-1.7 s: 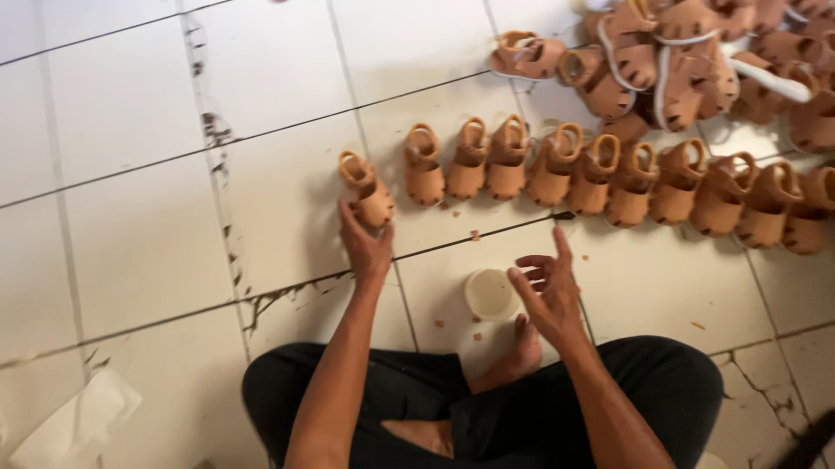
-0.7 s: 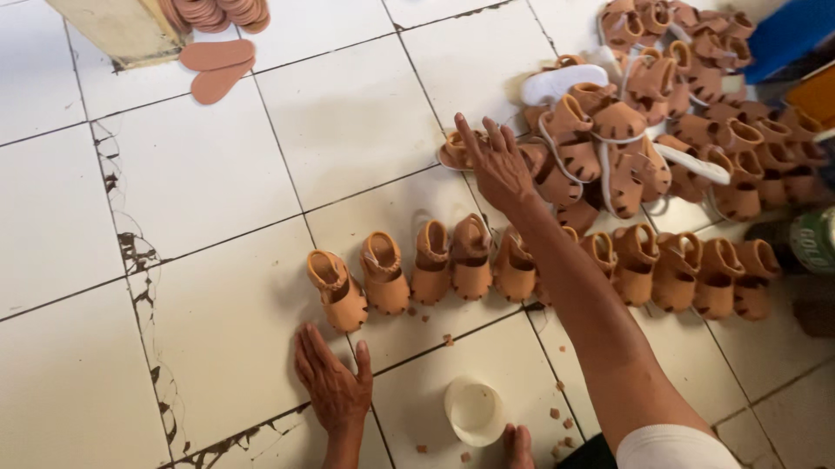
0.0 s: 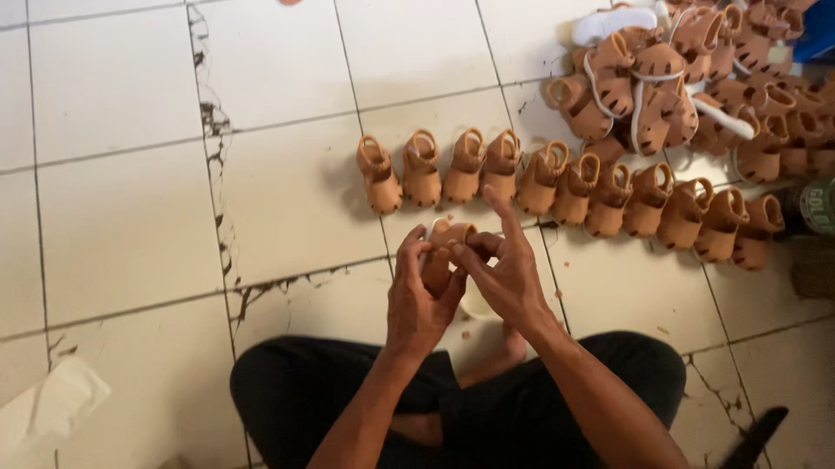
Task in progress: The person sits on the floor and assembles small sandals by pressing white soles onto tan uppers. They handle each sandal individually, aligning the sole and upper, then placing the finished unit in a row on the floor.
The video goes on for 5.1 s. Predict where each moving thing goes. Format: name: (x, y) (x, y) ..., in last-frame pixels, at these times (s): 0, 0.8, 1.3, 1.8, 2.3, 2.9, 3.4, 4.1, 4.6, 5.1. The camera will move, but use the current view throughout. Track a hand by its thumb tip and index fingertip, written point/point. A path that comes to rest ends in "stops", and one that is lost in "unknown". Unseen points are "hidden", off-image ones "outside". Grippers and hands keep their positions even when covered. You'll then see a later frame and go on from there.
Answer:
small tan sandal with white sole: (444, 254) (445, 332) (405, 341) (416, 358) (423, 371) (420, 375) (420, 372) (431, 380) (430, 371) (435, 391)
left hand: (460, 272)/(428, 247) (451, 355)/(444, 322) (413, 358)/(400, 318) (429, 379)/(421, 333) (441, 401)/(441, 348) (431, 398)/(428, 351) (433, 402)/(431, 355) (445, 411)/(446, 355) (434, 403)/(425, 337) (419, 388)/(421, 332)
right hand: (457, 251)/(492, 189) (478, 296)/(495, 243) (463, 302)/(477, 269) (530, 353)/(484, 322) (485, 416)/(447, 345) (485, 310)/(493, 284) (488, 305)/(483, 298) (488, 366)/(455, 367) (493, 364)/(508, 327) (506, 323)/(530, 277)

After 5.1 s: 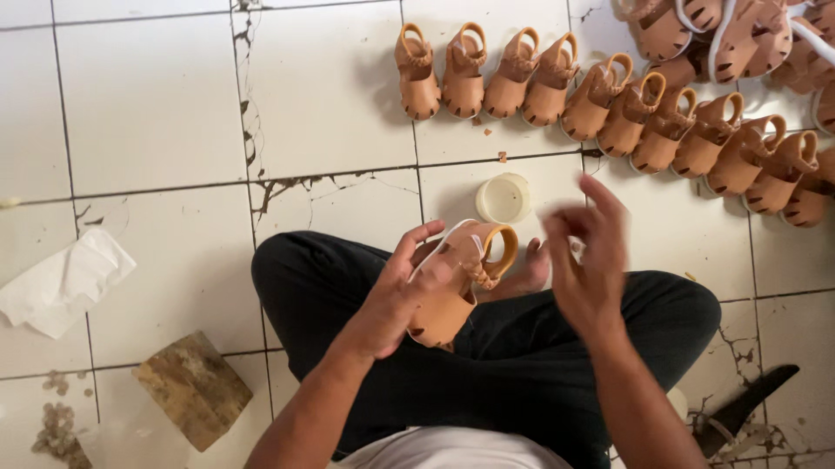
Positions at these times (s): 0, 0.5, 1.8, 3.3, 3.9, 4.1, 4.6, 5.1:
small tan sandal with white sole: (454, 283) (446, 238) (412, 184) (405, 197) (402, 201) (410, 207) (414, 212) (401, 206)
left hand: (441, 272)/(445, 227) (444, 284)/(409, 200) (387, 168)/(397, 175) (379, 189)/(387, 185) (378, 191)/(384, 186) (388, 199)/(390, 193) (394, 204)/(394, 195) (378, 202)/(381, 189)
right hand: (535, 227)/(571, 180) (480, 240)/(488, 192) (486, 277)/(473, 246) (499, 238)/(510, 210) (495, 268)/(484, 250) (459, 280)/(444, 244) (455, 276)/(446, 241) (473, 276)/(467, 257)

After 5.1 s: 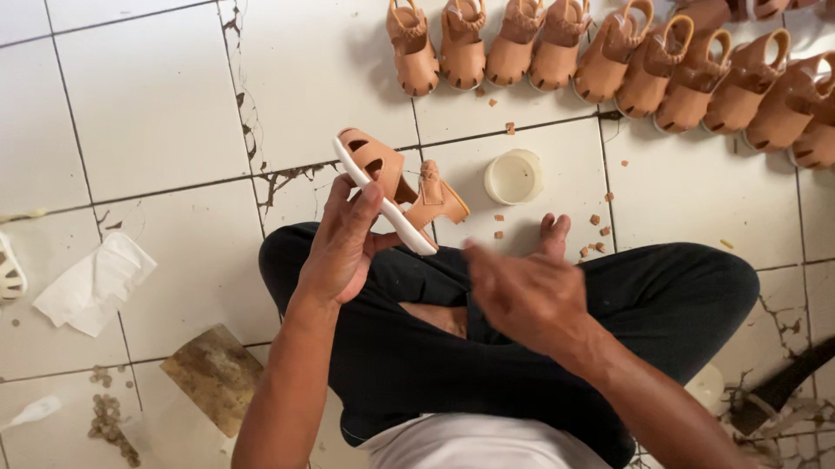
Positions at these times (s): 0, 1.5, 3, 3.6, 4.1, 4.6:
small tan sandal with white sole: (397, 189) (370, 55) stops
small tan sandal with white sole: outside outside outside (478, 167) (452, 211) (437, 237)
left hand: (373, 187)/(380, 172) (401, 134)/(332, 107) (448, 173)/(391, 105) (481, 173)/(453, 140) (460, 237)/(461, 209) (445, 253)/(442, 213)
right hand: (480, 257)/(471, 238) (488, 149)/(511, 83) outside (507, 185)/(561, 120) (485, 198)/(517, 139) (493, 197)/(515, 190)

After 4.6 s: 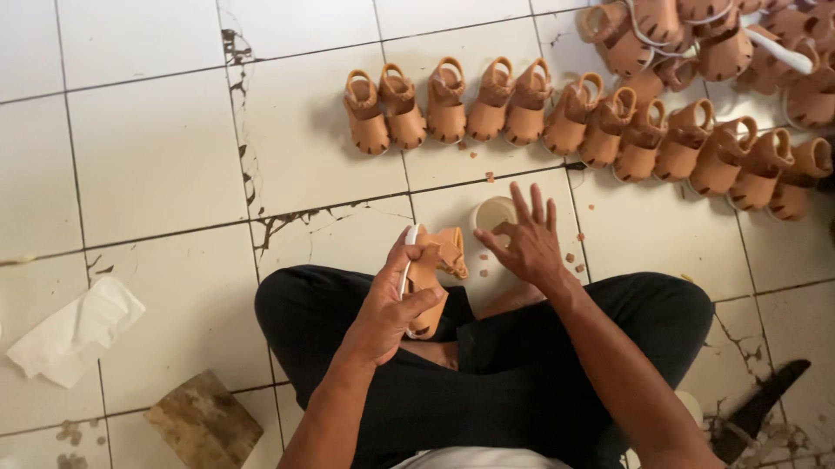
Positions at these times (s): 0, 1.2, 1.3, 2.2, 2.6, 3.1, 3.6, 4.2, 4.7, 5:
small tan sandal with white sole: (429, 278) (430, 297) (430, 297) (423, 293) (428, 300) (423, 291) (430, 317) (385, 259) (371, 246) (367, 221)
left hand: (439, 292)/(434, 255) (462, 314)/(459, 260) (461, 316)/(458, 258) (450, 314)/(446, 264) (447, 306)/(442, 248) (431, 285)/(414, 236) (398, 269)/(426, 250) (385, 287)/(362, 229) (350, 246)/(366, 224) (351, 212)/(361, 208)
right hand: (479, 241)/(498, 234) (486, 337)/(468, 277) (484, 337)/(464, 276) (505, 271)/(497, 244) (497, 274)/(515, 225) (455, 291)/(501, 228) (480, 270)/(481, 209) (472, 257)/(485, 216) (481, 250)/(497, 238) (481, 257)/(491, 252)

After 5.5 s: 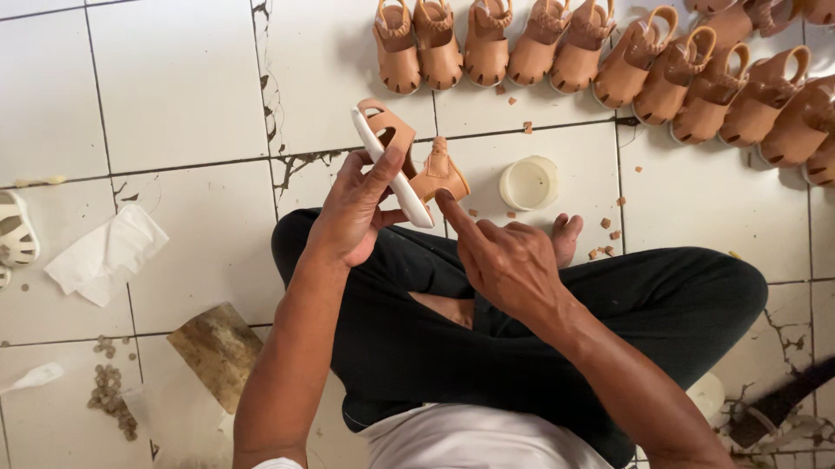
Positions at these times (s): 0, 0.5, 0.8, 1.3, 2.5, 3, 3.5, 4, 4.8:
small tan sandal with white sole: (408, 162) (411, 171) (409, 171) (403, 169) (418, 185) (454, 254) (434, 186) (354, 56) (354, 56)
left hand: (389, 152)/(396, 155) (398, 159)/(399, 158) (395, 158)/(396, 158) (389, 157)/(393, 155) (405, 176)/(403, 167) (421, 216)/(445, 216) (394, 162)/(395, 149) (391, 109)/(318, 81) (378, 117)/(312, 88)
right hand: (462, 236)/(444, 188) (449, 230)/(440, 193) (464, 246)/(456, 206) (502, 204)/(523, 200) (467, 248)/(456, 216) (473, 238)/(493, 166) (430, 174)/(408, 110) (432, 149)/(433, 73) outside

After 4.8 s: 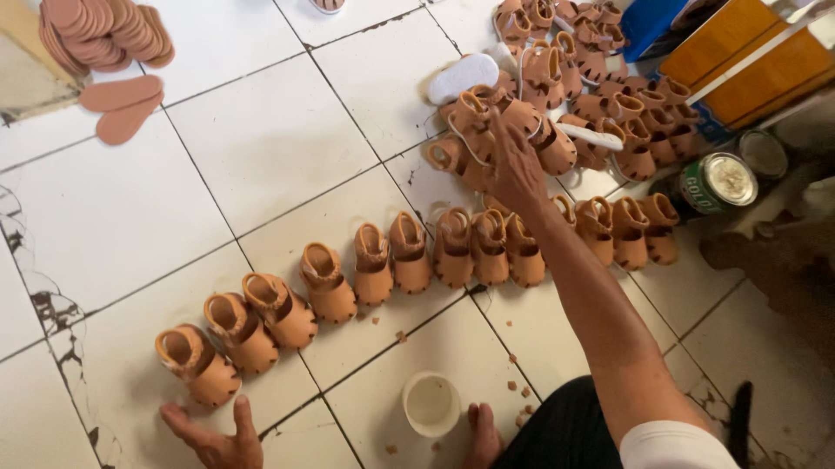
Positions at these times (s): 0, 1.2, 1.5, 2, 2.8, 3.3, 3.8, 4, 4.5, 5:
small tan sandal with white sole: (476, 128) outside outside outside outside outside outside outside outside outside
left hand: (244, 391)/(154, 401) outside outside outside outside outside outside outside outside outside
right hand: (491, 158)/(492, 95) outside/(404, 384) outside/(396, 394) (428, 411)/(423, 369) (488, 465)/(479, 426) outside outside outside outside outside/(410, 458)

